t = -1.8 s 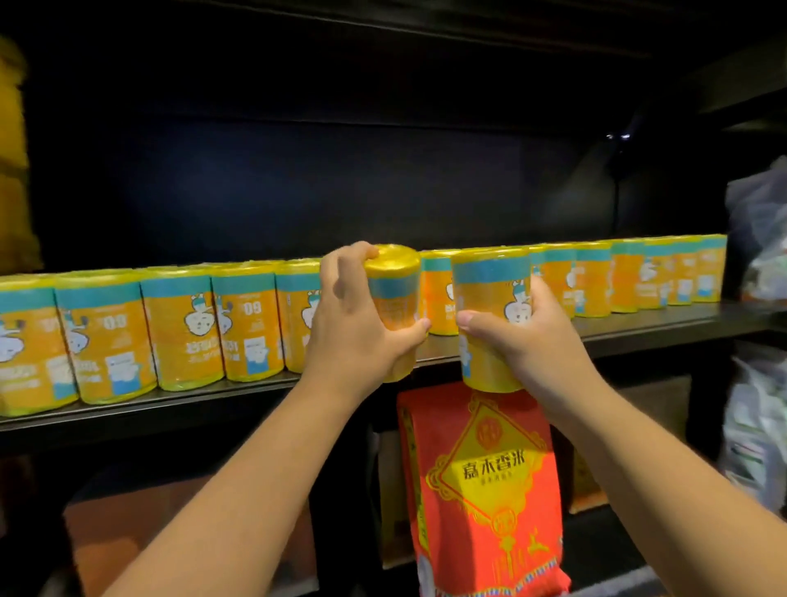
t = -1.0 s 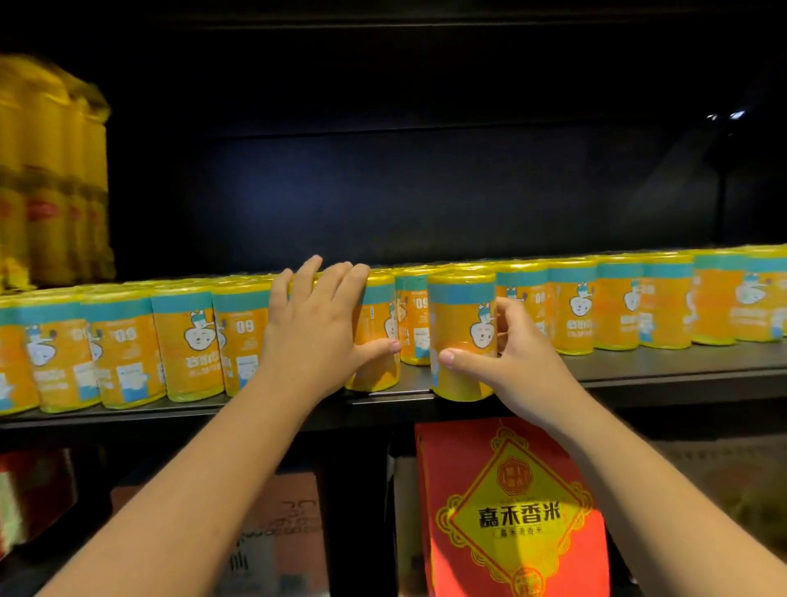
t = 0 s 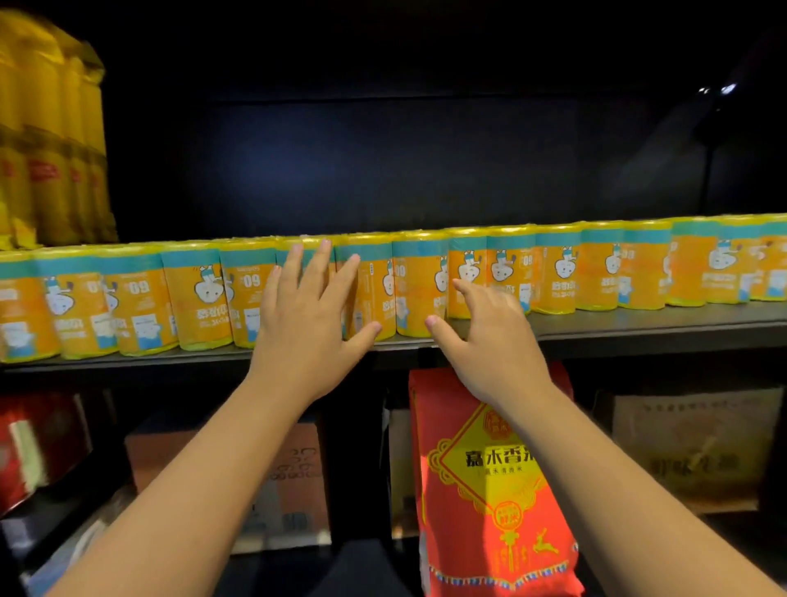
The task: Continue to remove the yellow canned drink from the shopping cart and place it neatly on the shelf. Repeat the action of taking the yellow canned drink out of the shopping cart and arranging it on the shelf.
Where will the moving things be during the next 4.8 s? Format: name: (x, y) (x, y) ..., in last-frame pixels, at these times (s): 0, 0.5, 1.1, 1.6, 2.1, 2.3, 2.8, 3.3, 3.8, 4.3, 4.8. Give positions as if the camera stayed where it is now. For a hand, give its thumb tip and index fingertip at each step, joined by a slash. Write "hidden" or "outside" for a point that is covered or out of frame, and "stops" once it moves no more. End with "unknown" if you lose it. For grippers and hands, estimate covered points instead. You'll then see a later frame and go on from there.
left hand: (381, 321)/(349, 247) (375, 583)/(369, 523) outside unknown
right hand: (429, 311)/(454, 277) (484, 581)/(485, 534) outside unknown

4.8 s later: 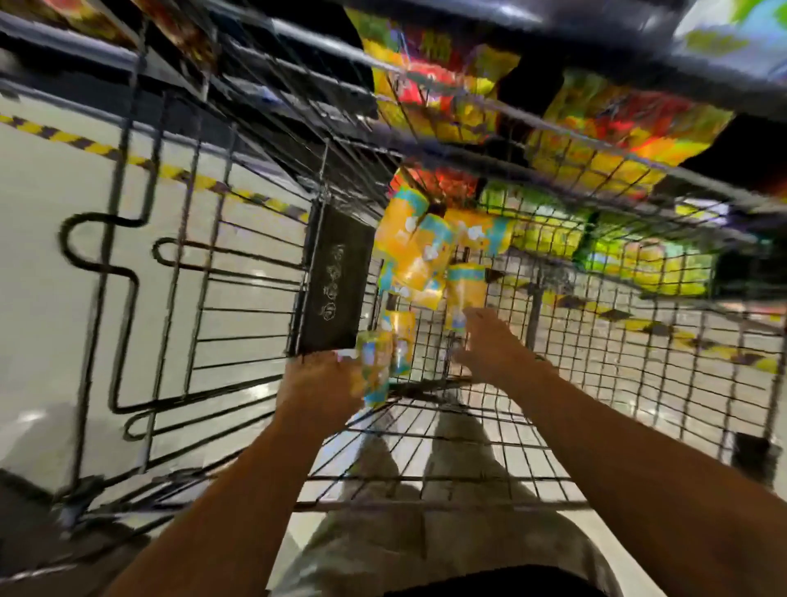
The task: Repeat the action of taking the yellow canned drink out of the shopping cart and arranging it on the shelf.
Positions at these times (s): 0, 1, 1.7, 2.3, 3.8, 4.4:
yellow can with teal band: (373, 359) (379, 353) (399, 327) (370, 301) hidden hidden
yellow can with teal band: (466, 297) (498, 328) (508, 338) (484, 329) hidden hidden
left hand: (350, 403)/(334, 397) (393, 360)/(369, 339) (394, 351)/(380, 307) (398, 342)/(359, 308) unknown
right hand: (451, 351)/(467, 313) (488, 358)/(521, 315) (493, 360)/(520, 335) (457, 349)/(488, 295) unknown

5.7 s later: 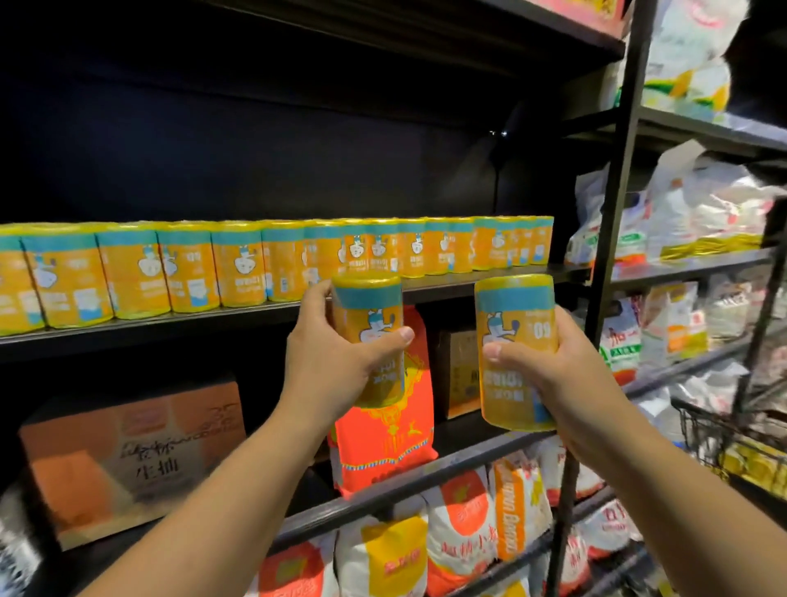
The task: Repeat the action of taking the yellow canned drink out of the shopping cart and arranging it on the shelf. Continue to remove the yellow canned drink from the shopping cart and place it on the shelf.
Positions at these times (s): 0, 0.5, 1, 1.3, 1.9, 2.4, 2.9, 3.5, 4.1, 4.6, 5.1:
yellow can with teal band: (369, 340) (376, 263) (375, 258) (371, 257) (369, 255) (373, 254) (373, 254) hidden hidden hidden hidden
yellow can with teal band: (518, 351) (467, 278) (437, 251) (419, 253) (400, 255) (403, 252) (403, 252) hidden hidden hidden hidden
left hand: (411, 325)/(350, 277) (405, 259)/(366, 214) (398, 253)/(370, 220) (397, 263)/(366, 221) (389, 268)/(360, 214) (389, 270)/(353, 213) (437, 375)/(417, 360) outside outside unknown
right hand: (490, 350)/(499, 309) (441, 273)/(456, 246) (416, 255)/(433, 233) (401, 256)/(410, 237) (398, 261)/(405, 240) (411, 263)/(417, 244) (477, 363)/(472, 350) (490, 566)/(466, 540) outside unknown

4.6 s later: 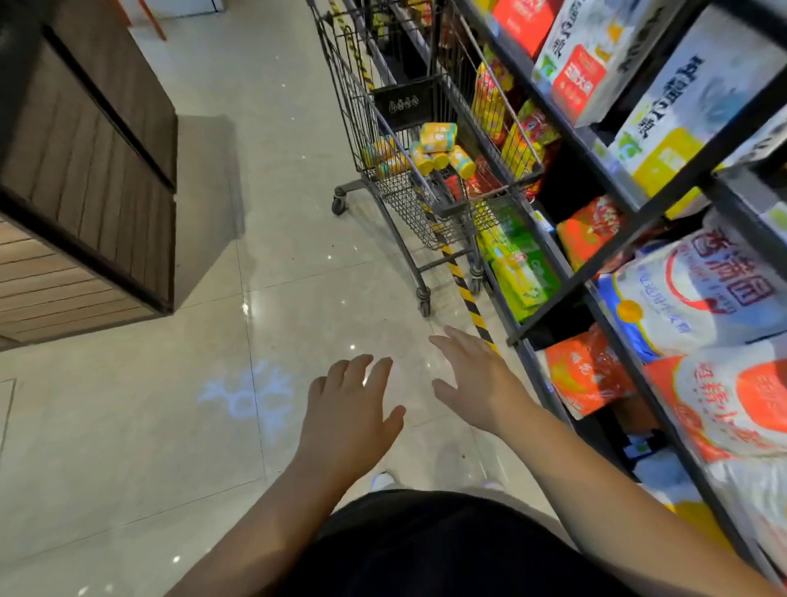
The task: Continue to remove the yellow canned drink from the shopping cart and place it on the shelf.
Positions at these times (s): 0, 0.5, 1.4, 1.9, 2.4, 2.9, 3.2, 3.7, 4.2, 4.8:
yellow can with teal band: (379, 151) (379, 151) (379, 151) (379, 151) (379, 151) (379, 151) (379, 151) (376, 153) (378, 154) (396, 159)
yellow can with teal band: (393, 165) (393, 165) (393, 165) (393, 165) (393, 165) (393, 165) (393, 165) (393, 165) (398, 165) (423, 189)
left hand: (400, 408)/(383, 363) (395, 242)/(377, 210) (354, 105)/(349, 92) (375, 80)/(377, 68) (371, 60)/(371, 57) (379, 115)/(384, 121) (371, 140)/(379, 147) (374, 153)/(385, 161) (371, 152)/(382, 159) (400, 162)/(399, 164)
right hand: (434, 376)/(432, 331) (461, 274)/(457, 237) (383, 120)/(391, 108) (391, 74)/(404, 63) (412, 102)/(422, 103) (410, 107)/(430, 113) (398, 123)/(416, 133) (403, 152)/(399, 164) (402, 153)/(404, 165) (436, 182)/(450, 189)

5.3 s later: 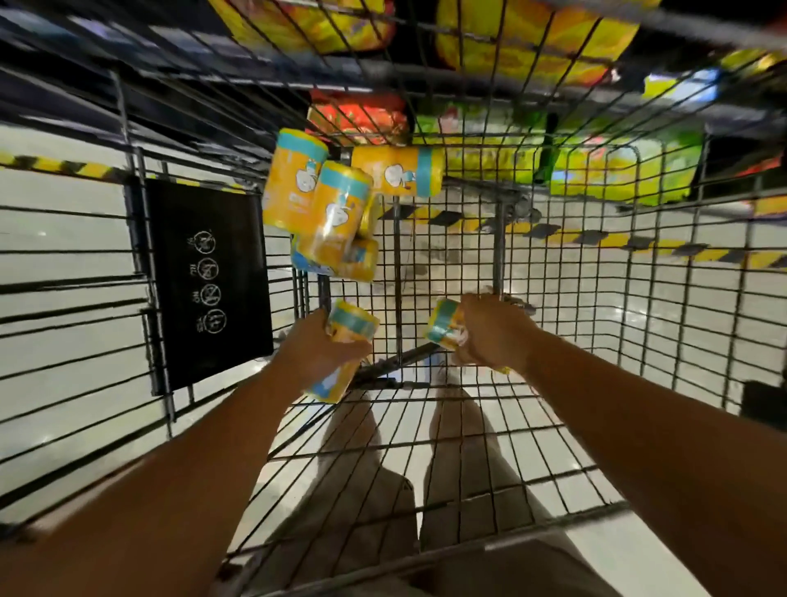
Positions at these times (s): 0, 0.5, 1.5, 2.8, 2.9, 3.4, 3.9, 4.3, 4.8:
yellow can with teal band: (341, 352) (343, 390) hidden hidden hidden hidden hidden hidden hidden
yellow can with teal band: (465, 332) (523, 351) hidden hidden hidden hidden hidden hidden hidden
left hand: (368, 345)/(348, 335) (386, 360)/(373, 336) unknown
right hand: (451, 359)/(466, 310) (462, 389)/(490, 321) unknown

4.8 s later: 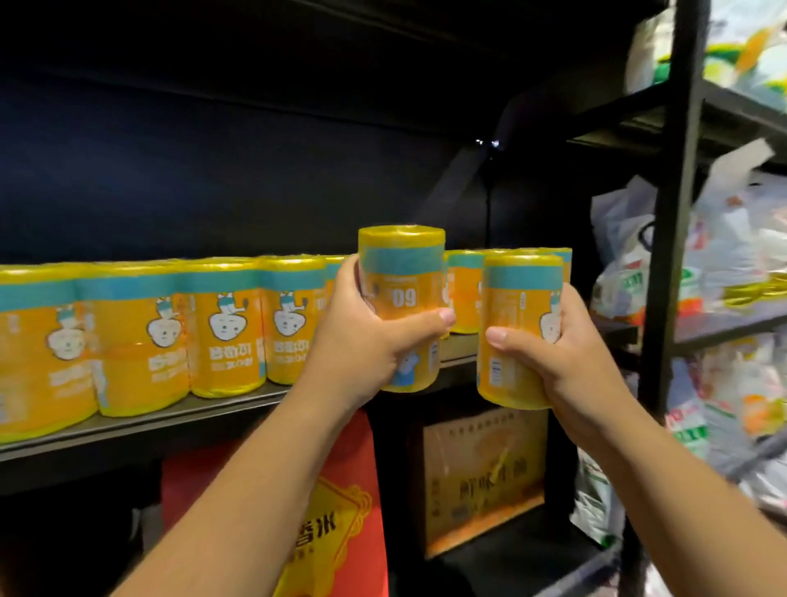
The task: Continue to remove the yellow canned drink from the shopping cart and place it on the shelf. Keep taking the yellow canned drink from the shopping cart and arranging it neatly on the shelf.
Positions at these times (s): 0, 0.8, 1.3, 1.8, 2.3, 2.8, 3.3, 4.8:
yellow can with teal band: (403, 308) (384, 313) (364, 313) (367, 311) (366, 312) (366, 312) hidden hidden
yellow can with teal band: (520, 330) (480, 305) (449, 306) (405, 306) (413, 305) (413, 305) hidden hidden
left hand: (455, 315)/(399, 259) (409, 319)/(373, 252) (388, 308)/(348, 250) (387, 321)/(347, 248) (402, 347)/(356, 286) outside/(444, 551) outside unknown
right hand: (489, 334)/(508, 286) (472, 325)/(466, 280) (445, 327)/(452, 286) (409, 324)/(409, 285) (444, 344)/(445, 301) (550, 533)/(531, 488) outside unknown

